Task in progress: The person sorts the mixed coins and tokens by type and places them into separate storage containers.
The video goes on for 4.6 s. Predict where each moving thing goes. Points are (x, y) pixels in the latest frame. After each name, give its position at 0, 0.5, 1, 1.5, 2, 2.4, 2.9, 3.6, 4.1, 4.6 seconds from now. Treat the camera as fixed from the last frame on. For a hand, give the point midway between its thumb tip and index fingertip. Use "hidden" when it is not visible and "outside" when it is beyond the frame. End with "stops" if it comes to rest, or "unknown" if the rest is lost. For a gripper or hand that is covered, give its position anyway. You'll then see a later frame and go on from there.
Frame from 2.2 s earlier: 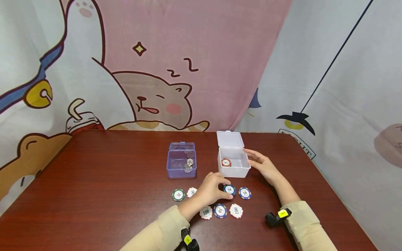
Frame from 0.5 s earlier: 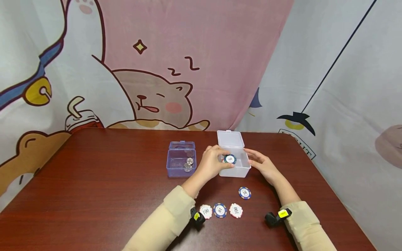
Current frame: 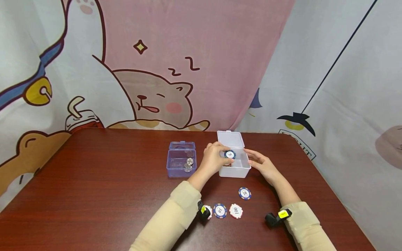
teal-blue poker chip: (230, 155) (228, 155) (225, 162) stops
left hand: (236, 155) (234, 156) (234, 155) (234, 156) (242, 167) (248, 179) (254, 189) (254, 194) (253, 196) (253, 198)

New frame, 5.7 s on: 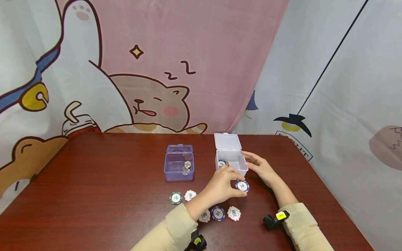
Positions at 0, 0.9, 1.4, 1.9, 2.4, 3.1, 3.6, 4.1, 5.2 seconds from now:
blue 10 poker chip: (242, 186) (228, 160) (225, 156) (224, 157) (223, 160) (222, 164) stops
left hand: (250, 188) (236, 160) (232, 156) (232, 156) (232, 155) (238, 169) (244, 185) (246, 204) (244, 218)

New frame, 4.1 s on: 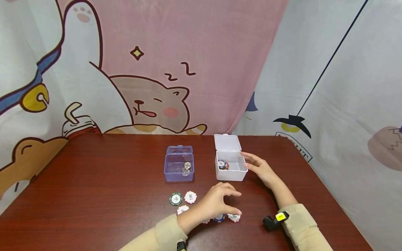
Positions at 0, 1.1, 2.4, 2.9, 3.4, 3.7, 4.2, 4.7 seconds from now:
white 100 poker chip: (234, 215) (234, 215) (233, 199) (229, 184) (228, 168) (227, 161) (225, 158) (223, 157)
left hand: (246, 204) (244, 219) (242, 201) (238, 186) (236, 169) (235, 162) (233, 159) (231, 158)

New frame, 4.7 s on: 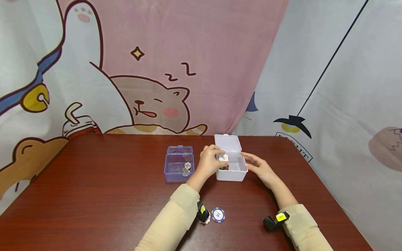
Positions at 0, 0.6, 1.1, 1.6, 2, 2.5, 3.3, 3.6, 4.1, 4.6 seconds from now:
left hand: (231, 158) (231, 156) (234, 163) (235, 177) (233, 190) (229, 204) (224, 216) (224, 217) (224, 219) (226, 215)

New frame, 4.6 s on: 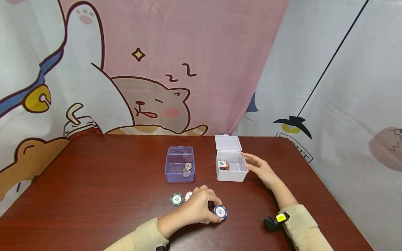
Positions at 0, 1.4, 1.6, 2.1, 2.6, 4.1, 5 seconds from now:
blue 10 poker chip: (220, 212) (224, 174) (224, 168) (226, 159) (227, 156) (224, 163) (224, 163)
left hand: (226, 215) (230, 176) (231, 169) (232, 160) (232, 157) (234, 159) (230, 177)

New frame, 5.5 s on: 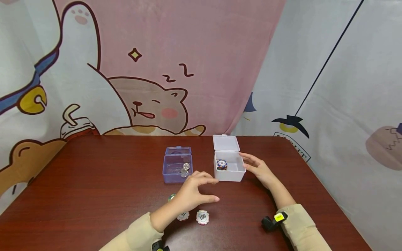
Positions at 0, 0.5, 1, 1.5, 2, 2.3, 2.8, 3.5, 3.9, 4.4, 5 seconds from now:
white 100 poker chip: (203, 217) (203, 217) (203, 217) (203, 217) (203, 218) (205, 216) (208, 206) (215, 190) (220, 182) (222, 166) (222, 157)
left hand: (224, 191) (219, 203) (214, 214) (211, 219) (211, 222) (213, 220) (217, 207) (224, 192) (228, 184) (231, 168) (230, 157)

